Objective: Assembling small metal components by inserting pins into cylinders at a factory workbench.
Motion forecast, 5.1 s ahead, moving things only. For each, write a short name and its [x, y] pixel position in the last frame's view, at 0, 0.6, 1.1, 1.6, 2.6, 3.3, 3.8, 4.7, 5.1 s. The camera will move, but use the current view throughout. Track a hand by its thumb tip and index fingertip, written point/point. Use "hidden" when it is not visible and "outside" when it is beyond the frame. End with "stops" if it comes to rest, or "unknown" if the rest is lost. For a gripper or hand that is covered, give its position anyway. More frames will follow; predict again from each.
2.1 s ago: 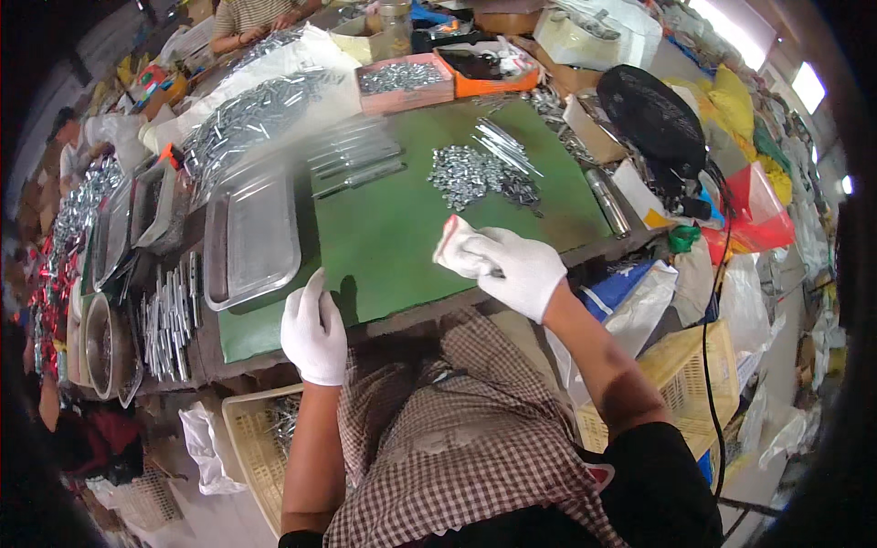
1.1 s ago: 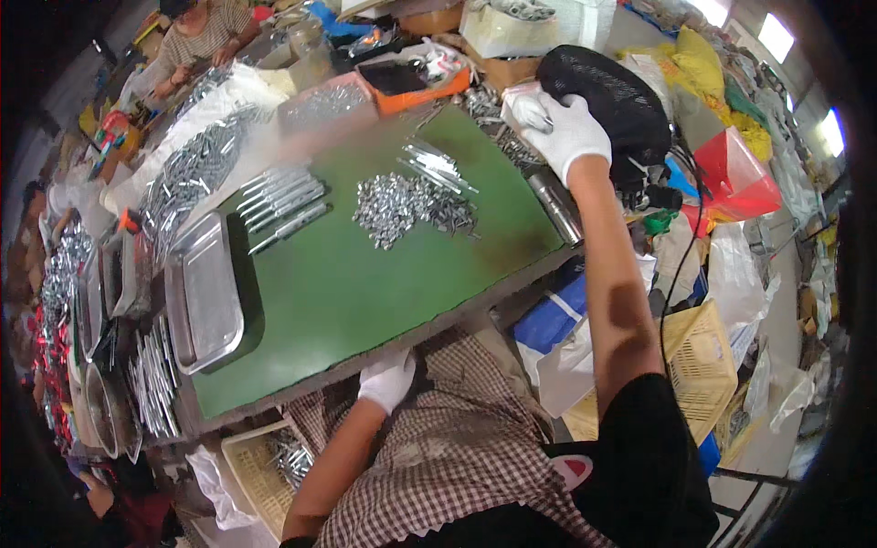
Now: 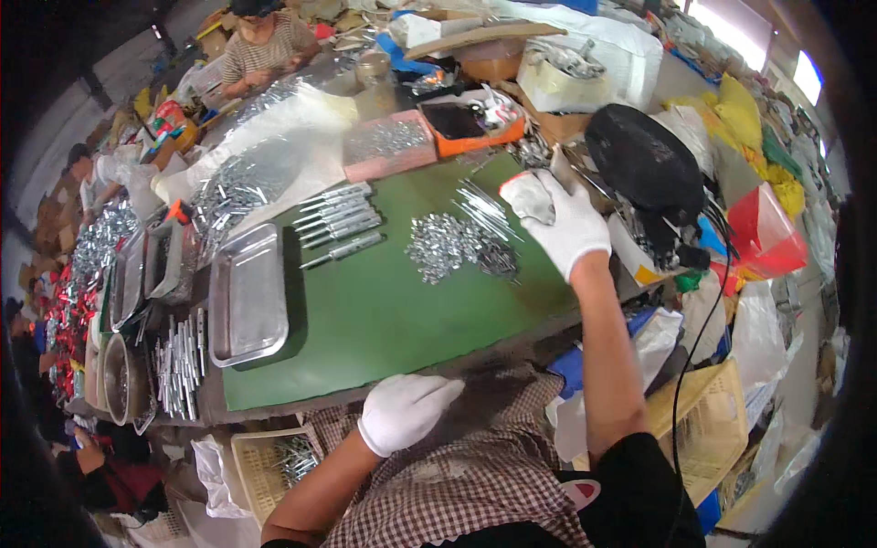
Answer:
white cloth with red trim: [528, 196] [576, 147] [585, 151] stops
metal cylinder with protruding rod: [355, 247] [365, 245] [431, 330] [429, 339] stops
small metal hand tool: hidden hidden [468, 308] [466, 321] [455, 209] [458, 335] [469, 283] [460, 336] [452, 334]
left hand: [433, 402]/[455, 385] [368, 250]/[363, 241] [423, 347]/[421, 322] [411, 354]/[423, 333] [420, 354]/[426, 339] [421, 355]/[425, 337] [421, 355]/[425, 337] [422, 355]/[426, 338] [422, 361]/[423, 351]
right hand: [533, 222]/[544, 189] [589, 156]/[594, 143] [458, 317]/[444, 313] [448, 335]/[455, 328] [454, 220]/[461, 212] [453, 338]/[451, 328] [458, 291]/[458, 282] [449, 341]/[450, 333] [452, 339]/[457, 330]

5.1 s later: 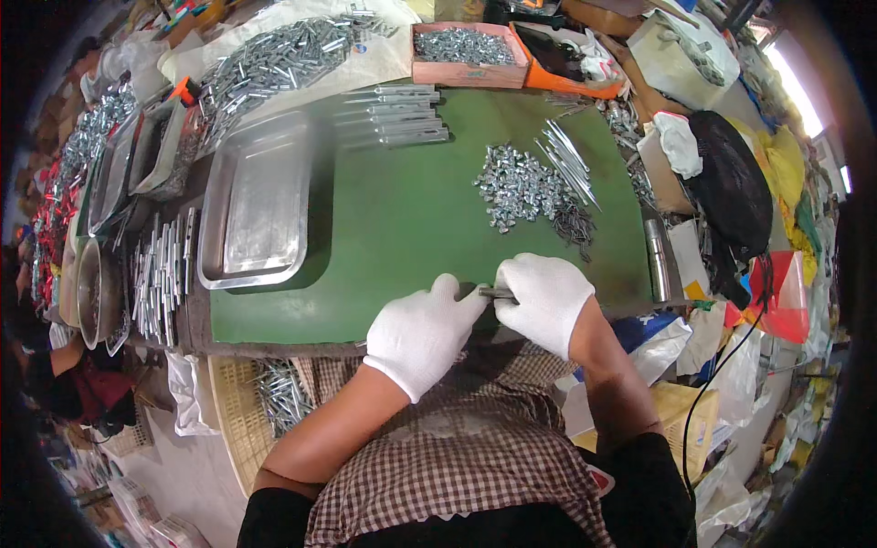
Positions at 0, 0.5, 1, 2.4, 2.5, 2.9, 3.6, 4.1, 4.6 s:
metal cylinder with protruding rod: [414, 137] [414, 137] [414, 137] [412, 143] [425, 155] [474, 270] [486, 293] stops
small metal hand tool: [503, 295] [511, 292] [539, 275] [545, 260] [544, 261] [522, 262] [527, 281] [526, 140] [515, 149]
left hand: [462, 318]/[466, 306] [454, 318]/[473, 298] [462, 316]/[476, 293] [426, 147]/[419, 132] [426, 157]/[419, 144] [456, 286]/[448, 264] [462, 307]/[480, 285] stops
right hand: [503, 300]/[509, 290] [498, 303]/[507, 289] [552, 245]/[529, 280] [530, 266]/[511, 255] [528, 268]/[510, 256] [515, 268]/[493, 255] [511, 289]/[511, 289] [526, 145]/[522, 140] [521, 162]/[521, 153]

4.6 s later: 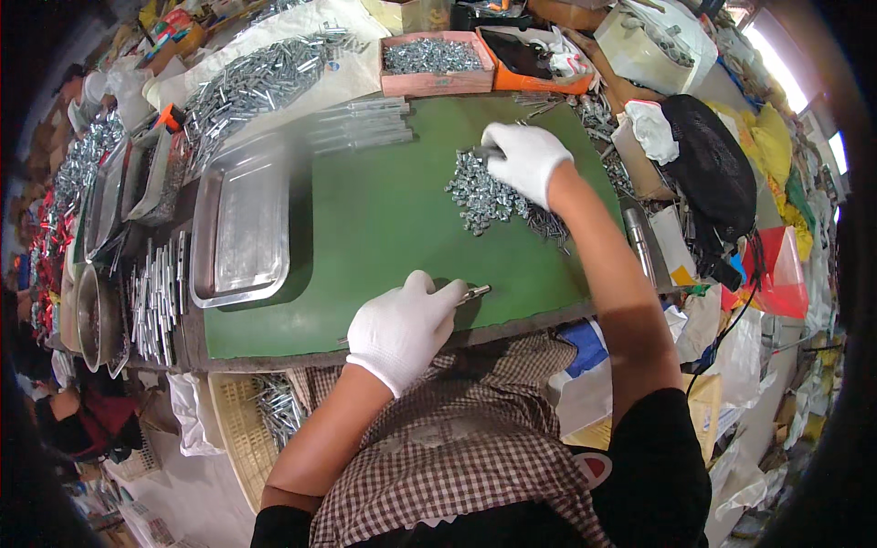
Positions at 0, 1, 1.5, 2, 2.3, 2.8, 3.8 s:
metal cylinder with protruding rod: [465, 297] [470, 297] [472, 296] [474, 293] [473, 290] [477, 291] [266, 406]
small metal hand tool: [489, 152] [524, 243] [499, 293] [492, 296] [492, 291] [522, 275] hidden
left hand: [448, 309]/[457, 289] [449, 313]/[458, 294] [452, 314]/[461, 291] [443, 320]/[460, 292] [440, 320]/[459, 300] [451, 320]/[464, 298] [278, 415]/[263, 407]
right hand: [496, 164]/[496, 155] [512, 247]/[520, 238] [490, 297]/[490, 286] [484, 302]/[491, 291] [481, 294]/[489, 283] [539, 245]/[513, 284] [566, 244]/[533, 222]

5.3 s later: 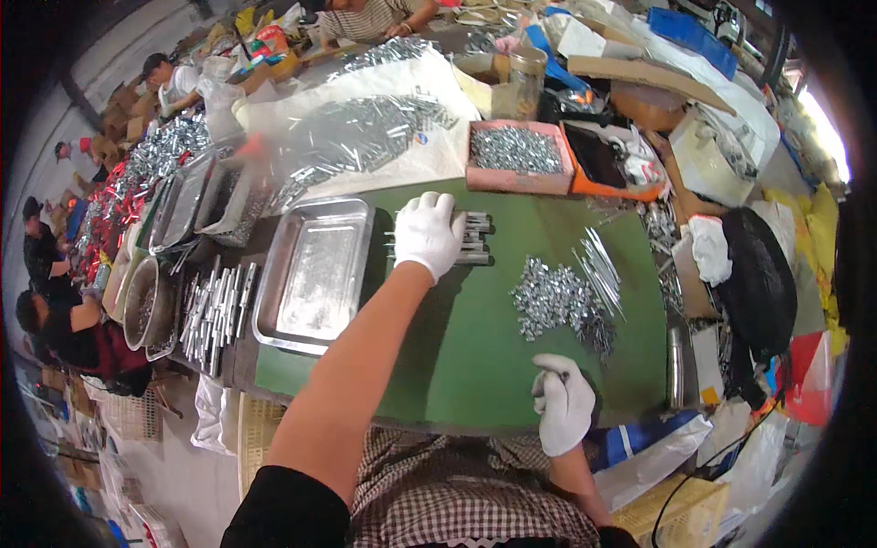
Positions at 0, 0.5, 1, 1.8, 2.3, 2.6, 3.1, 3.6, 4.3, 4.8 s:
metal cylinder with protruding rod: [466, 259] [463, 294] [471, 316] [501, 393] [509, 392] [515, 396] stops
bunch of metal cylinders with rods: [466, 233] [464, 268] [451, 270] stops
small metal hand tool: [563, 377] [568, 370] [577, 357] [542, 388] [545, 389] [550, 251] [539, 365] [535, 401] [525, 336] [538, 352]
left hand: [460, 216]/[448, 207] [458, 254]/[451, 239] [459, 327]/[466, 307] [477, 404]/[499, 384] [480, 401]/[495, 391] [490, 407]/[501, 394] stops
right hand: [548, 378]/[539, 363] [556, 373]/[539, 361] [561, 361]/[551, 353] [523, 395]/[521, 392] [529, 390]/[532, 377] [559, 257]/[551, 247] [528, 371]/[528, 359] [530, 399]/[530, 388] [532, 345]/[533, 336] [532, 360]/[535, 351]

